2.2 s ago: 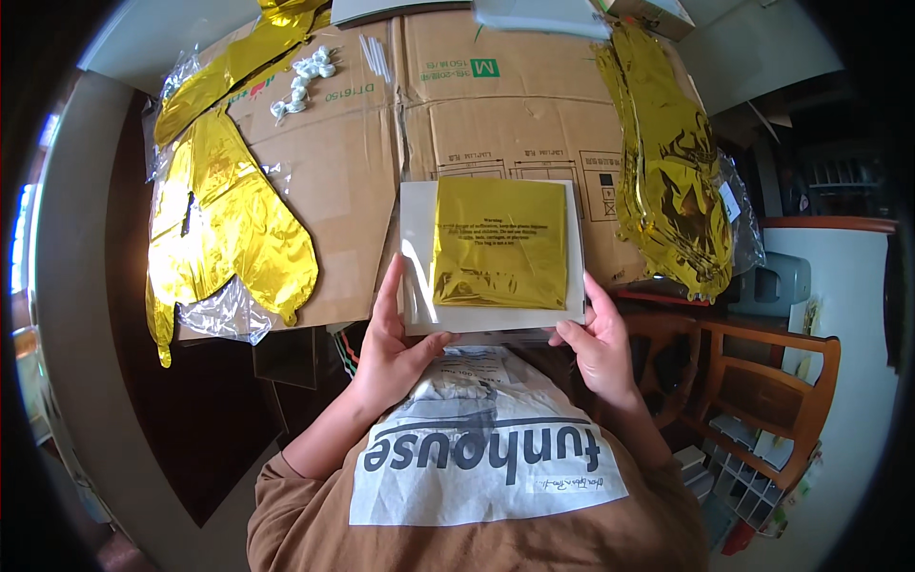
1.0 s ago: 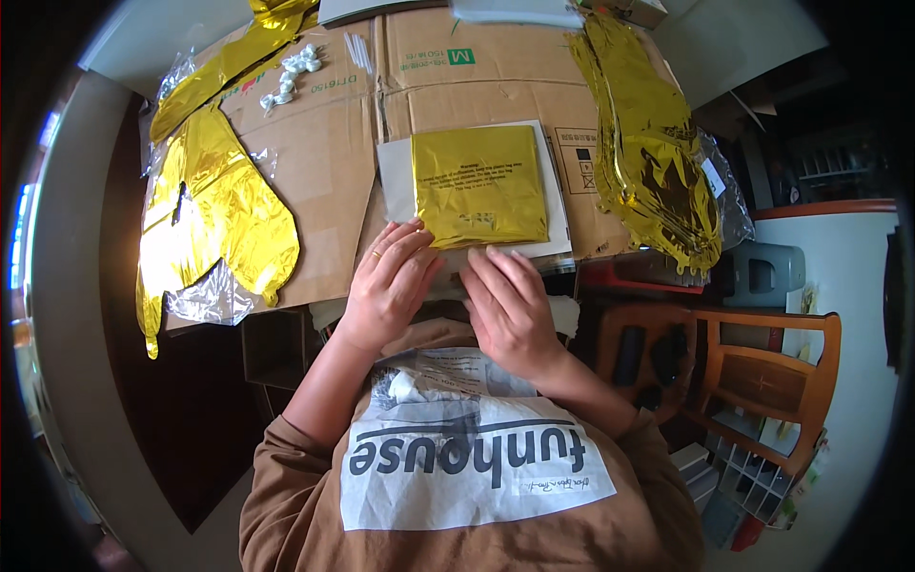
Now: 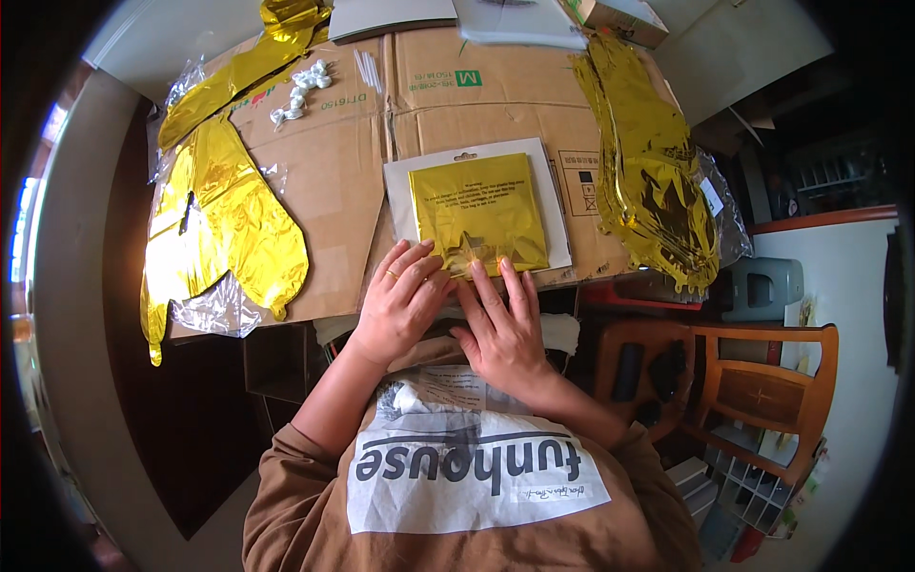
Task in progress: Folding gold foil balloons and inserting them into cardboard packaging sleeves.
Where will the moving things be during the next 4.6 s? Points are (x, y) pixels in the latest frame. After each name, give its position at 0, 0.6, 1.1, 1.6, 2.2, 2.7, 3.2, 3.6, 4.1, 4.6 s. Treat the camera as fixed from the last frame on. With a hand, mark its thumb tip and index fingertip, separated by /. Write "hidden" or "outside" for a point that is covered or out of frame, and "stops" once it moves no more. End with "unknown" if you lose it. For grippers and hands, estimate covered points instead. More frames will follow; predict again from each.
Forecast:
thin white plastic straw: hidden hidden (381, 74) (399, 76) (568, 274) (563, 249) (553, 230) (550, 220) stops
left hand: (444, 284)/(447, 273) (457, 293)/(455, 278) (455, 295)/(453, 277) (448, 291)/(449, 275) (500, 272)/(506, 257) (499, 270)/(507, 260) (493, 276)/(502, 268) (534, 282)/(552, 270) (531, 278)/(551, 269) (533, 275)/(552, 267)
right hand: (457, 329)/(463, 285) (391, 106)/(393, 106) (384, 70)/(402, 66) (389, 67)/(402, 73) (584, 295)/(584, 277) (560, 274)/(570, 261) (556, 271)/(555, 243) (567, 285)/(572, 269) (563, 298)/(567, 288) (561, 298)/(566, 293)

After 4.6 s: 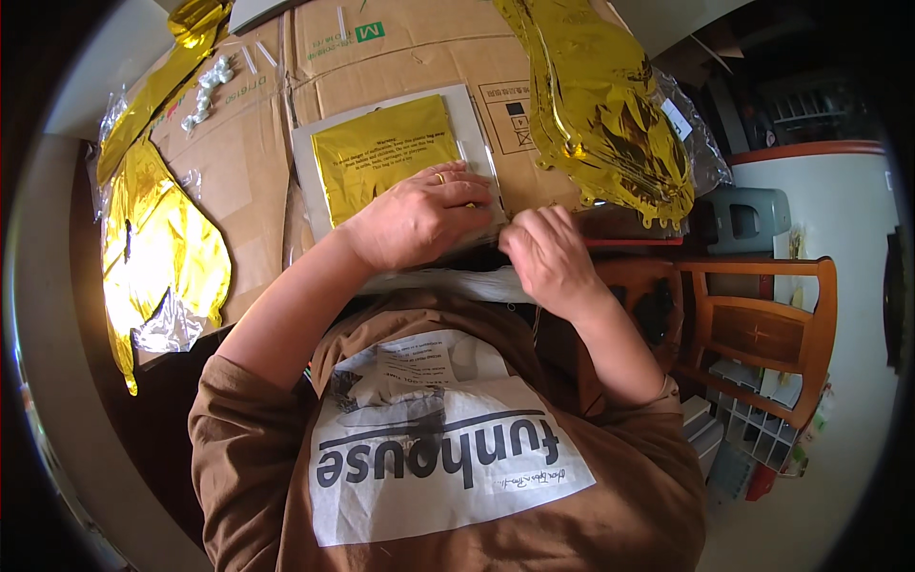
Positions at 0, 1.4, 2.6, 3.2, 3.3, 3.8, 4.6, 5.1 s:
clear packet with folded gold balloon and backing card: (393, 169) (393, 166) (392, 179) (395, 183) (395, 182) (392, 183) (385, 170) (407, 210)
thin white plastic straw: (465, 154) (465, 154) (465, 154) (465, 154) (465, 154) (465, 154) (474, 186) (478, 203)
left hand: (468, 229)/(487, 217) (466, 228)/(487, 218) (222, 402)/(210, 397) (302, 381)/(282, 341) (324, 333)/(305, 296) (337, 270)/(320, 279) (411, 277)/(400, 189) (386, 286)/(387, 225)
right hand: (506, 250)/(510, 244) (496, 279)/(501, 275) (488, 270)/(472, 206) (488, 246)/(476, 225) (487, 243)/(477, 227) (490, 226)/(506, 221) (428, 221)/(441, 143) (513, 261)/(531, 233)

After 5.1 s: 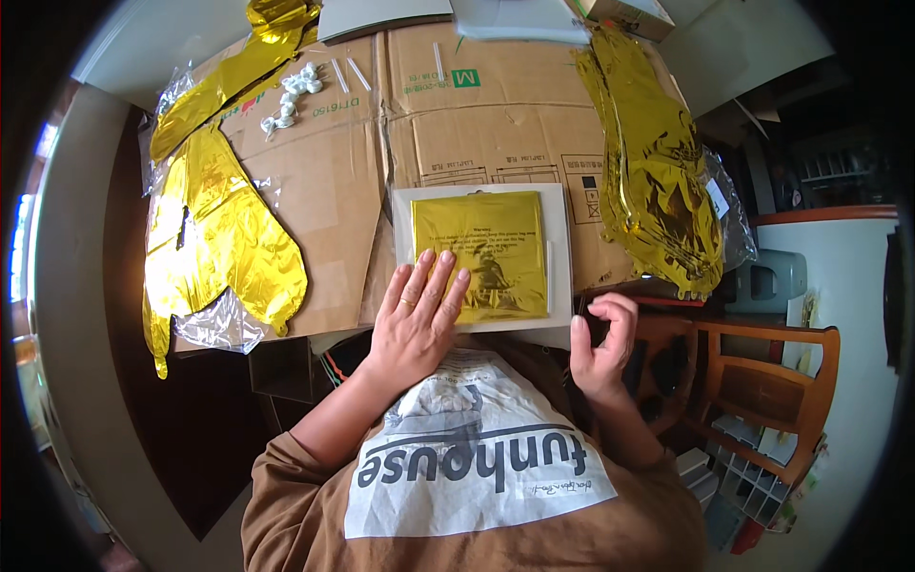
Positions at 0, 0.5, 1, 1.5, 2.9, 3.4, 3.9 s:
clear packet with folded gold balloon and backing card: (482, 257) (491, 283) (497, 283) (498, 280) (476, 249) stops
thin white plastic straw: (550, 266) (568, 295) (575, 264) (580, 263) (546, 234) (544, 239) (540, 244)
left hand: (450, 321)/(464, 270) (453, 206)/(443, 182) (456, 227)/(454, 235) (458, 223)/(457, 243) (445, 185)/(455, 159) (493, 233)/(518, 216) (498, 238)/(521, 219)
right hand: (567, 317)/(586, 295) (551, 345)/(542, 333) (545, 348)/(534, 326) (522, 348)/(514, 336) (560, 278)/(578, 269) (562, 275)/(576, 271) (567, 308)/(575, 303)

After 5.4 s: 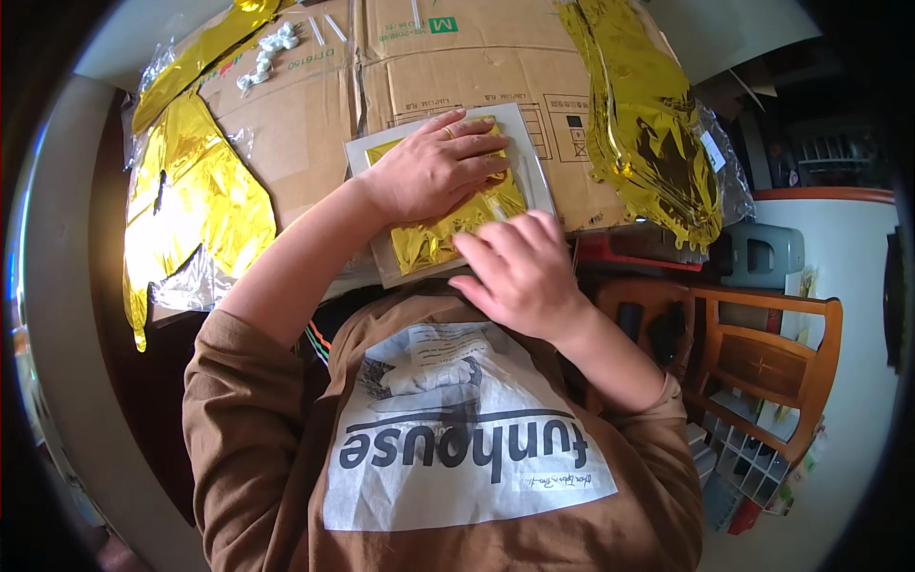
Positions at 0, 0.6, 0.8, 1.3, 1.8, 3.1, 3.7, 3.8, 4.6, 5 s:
clear packet with folded gold balloon and backing card: (450, 196) (446, 194) (442, 189) (442, 195) (441, 190) (443, 178) (444, 175) (443, 170) (467, 204) (490, 167)
left hand: (482, 185)/(502, 164) (455, 207)/(472, 179) (419, 273)/(417, 212) (413, 278)/(410, 228) (407, 271)/(399, 241) (374, 253)/(361, 236) (434, 258)/(449, 207) (420, 255)/(432, 207) (391, 281)/(409, 263) (405, 208)/(349, 105)
right hand: (465, 282)/(466, 243) (509, 285)/(510, 253) (534, 256)/(532, 205) (534, 253)/(533, 229) (531, 247)/(532, 214) (534, 227)/(564, 220) (483, 263)/(491, 195) (483, 264)/(495, 195) (600, 162)/(593, 152) (608, 159)/(593, 143)

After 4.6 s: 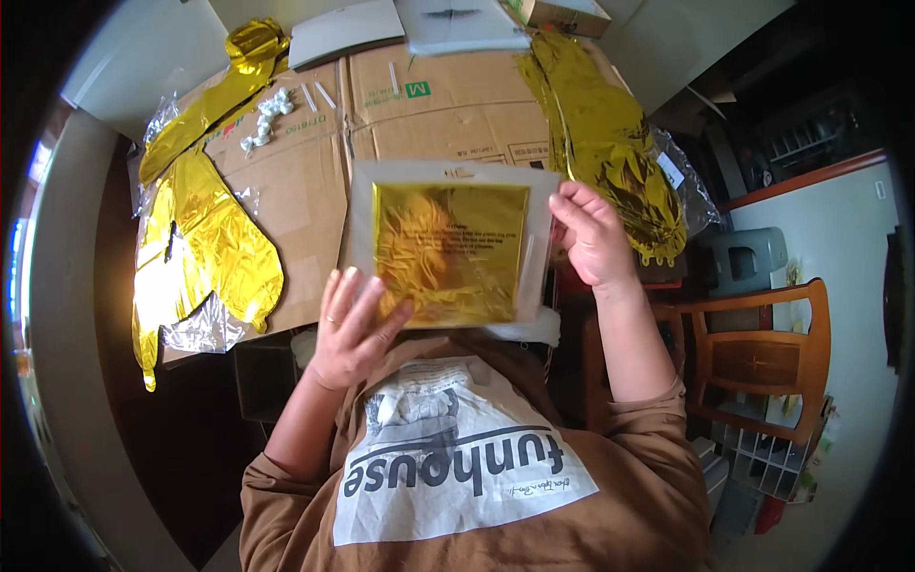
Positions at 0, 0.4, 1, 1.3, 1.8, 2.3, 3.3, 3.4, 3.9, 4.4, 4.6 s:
clear packet with folded gold balloon and backing card: (449, 249) (464, 215) (692, 188) (707, 237) hidden hidden hidden hidden hidden hidden hidden
left hand: (389, 321)/(403, 303) (397, 255)/(345, 170) (509, 236)/(505, 157) (391, 260)/(392, 222) (261, 325)/(245, 297) (282, 319)/(267, 291) (180, 258)/(181, 257) (146, 267)/(146, 262) (215, 241)/(191, 194) (156, 245)/(160, 253) (151, 239)/(154, 247)
right hand: (559, 199)/(552, 191) (561, 195)/(547, 183) (750, 239)/(745, 229) (714, 270)/(716, 264) (670, 257)/(677, 256) (428, 189)/(417, 183) (282, 302)/(281, 282) (269, 283)/(270, 268) (256, 261)/(236, 231) (242, 246)/(230, 214) (227, 237)/(216, 207)

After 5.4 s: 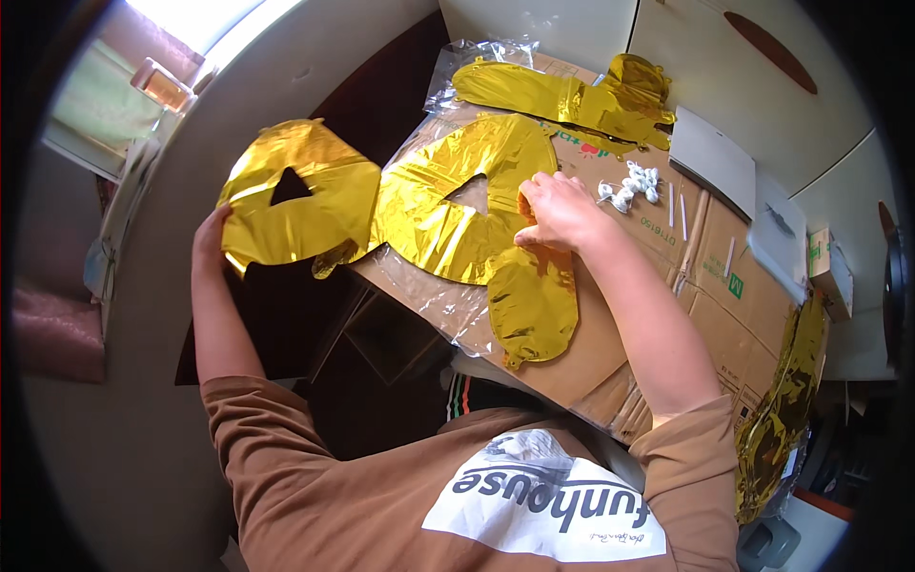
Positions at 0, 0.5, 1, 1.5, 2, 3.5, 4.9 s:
gold foil letter A balloon: (305, 200) (205, 194) (661, 303) (692, 338) (688, 329) (702, 340) (681, 329)
left hand: (222, 208)/(232, 210) (260, 238)/(261, 234) (706, 431)/(714, 382) (714, 267)/(726, 251) (654, 217)/(673, 212) (720, 254)/(722, 242) (644, 99)/(649, 91)
right hand: (517, 242)/(528, 200) (529, 221)/(542, 182) (716, 350)/(721, 331) (743, 381)/(750, 383) (739, 332)/(745, 325) (762, 265)/(764, 269) (713, 174)/(717, 179)

